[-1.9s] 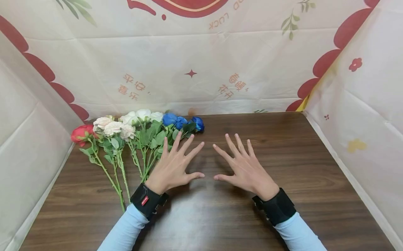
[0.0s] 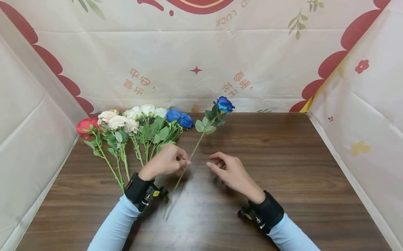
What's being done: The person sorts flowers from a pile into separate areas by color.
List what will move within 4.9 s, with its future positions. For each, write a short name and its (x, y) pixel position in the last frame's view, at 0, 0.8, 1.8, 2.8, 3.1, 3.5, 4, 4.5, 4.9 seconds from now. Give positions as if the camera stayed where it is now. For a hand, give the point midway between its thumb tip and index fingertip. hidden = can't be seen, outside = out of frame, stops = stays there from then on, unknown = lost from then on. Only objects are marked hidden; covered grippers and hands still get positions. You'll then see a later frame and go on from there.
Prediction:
dark blue rose with thin stem: (203, 135) (216, 137) (268, 133) (299, 138) stops
left hand: (195, 166) (215, 172) (215, 170) (214, 169) (214, 169) (211, 166) (193, 153) (166, 154) (165, 160)
right hand: (215, 163) (214, 166) (279, 155) (313, 160) (313, 161) (304, 150) (258, 149) (234, 163) (233, 165)

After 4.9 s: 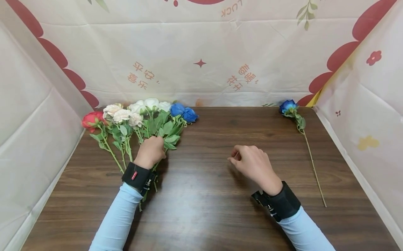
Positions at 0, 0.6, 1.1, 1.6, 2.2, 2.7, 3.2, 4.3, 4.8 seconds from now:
blue rose: (173, 132) (176, 133) (181, 127) (195, 132) (208, 133) (221, 135) (278, 132) (287, 134) (286, 134)
left hand: (169, 154) (169, 153) (178, 152) (198, 152) (216, 155) (217, 156) (207, 157) stops
right hand: (237, 159) (238, 159) (237, 159) (222, 161) (212, 171) (228, 168) (286, 160) (297, 151) (239, 149)

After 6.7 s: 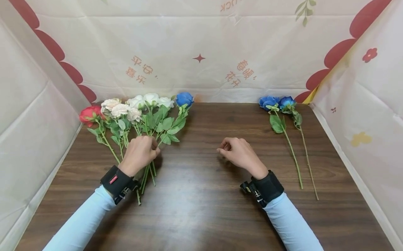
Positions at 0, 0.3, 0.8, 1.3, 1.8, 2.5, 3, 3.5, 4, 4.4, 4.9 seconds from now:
blue rose with many leaves: (165, 134) (168, 129) (171, 128) (201, 134) (214, 132) (244, 130) (265, 129) stops
left hand: (163, 148) (166, 142) (170, 141) (201, 151) (215, 150) (214, 147) (215, 149) (215, 148) (214, 147) (212, 146) (208, 146)
right hand: (225, 150) (225, 150) (225, 150) (210, 149) (215, 142) (251, 142) (276, 140) (279, 140) (277, 139) (266, 137) (225, 142)

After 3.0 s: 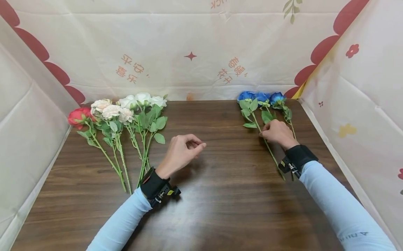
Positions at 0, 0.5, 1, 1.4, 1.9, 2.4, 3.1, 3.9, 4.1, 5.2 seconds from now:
white rose: (153, 132) (153, 132) (153, 132) (153, 132) (153, 132) (153, 132) (153, 132) (161, 132) (162, 129) (198, 127)
left hand: (211, 146) (210, 146) (210, 145) (207, 144) (204, 143) (194, 147) (153, 157) (151, 156) (155, 154) (195, 150)
right hand: (268, 136) (271, 135) (269, 134) (259, 132) (219, 140) (214, 141) (220, 139) (220, 139) (219, 140) (209, 145)

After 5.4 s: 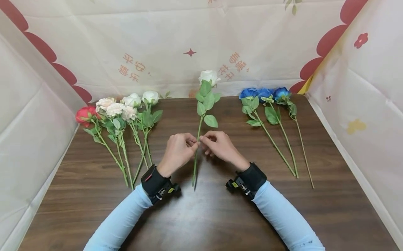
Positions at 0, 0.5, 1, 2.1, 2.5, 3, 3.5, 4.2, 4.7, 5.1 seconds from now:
white rose: (201, 120) (207, 119) (218, 123) (243, 123) stops
left hand: (204, 144) (210, 145) (207, 136) (205, 134) (205, 135) (204, 138) (202, 137) (153, 144) (148, 151) (149, 150)
right hand: (207, 140) (208, 139) (227, 139) (260, 140) (260, 136) (228, 134) (218, 141) (214, 143) stops

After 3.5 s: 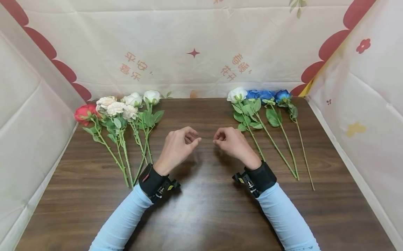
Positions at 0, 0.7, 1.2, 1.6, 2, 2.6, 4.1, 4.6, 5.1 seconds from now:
white rose: (148, 128) (148, 128) (149, 129) (149, 128) (151, 124) (148, 118) (209, 122) (222, 122) (235, 126)
left hand: (205, 138) (154, 145) (149, 151) (150, 150) (155, 143) (153, 137) (211, 146) (208, 143) (206, 142)
right hand: (220, 142) (216, 144) (216, 145) (216, 146) (216, 145) (216, 145) (209, 139) (229, 137) (247, 137)

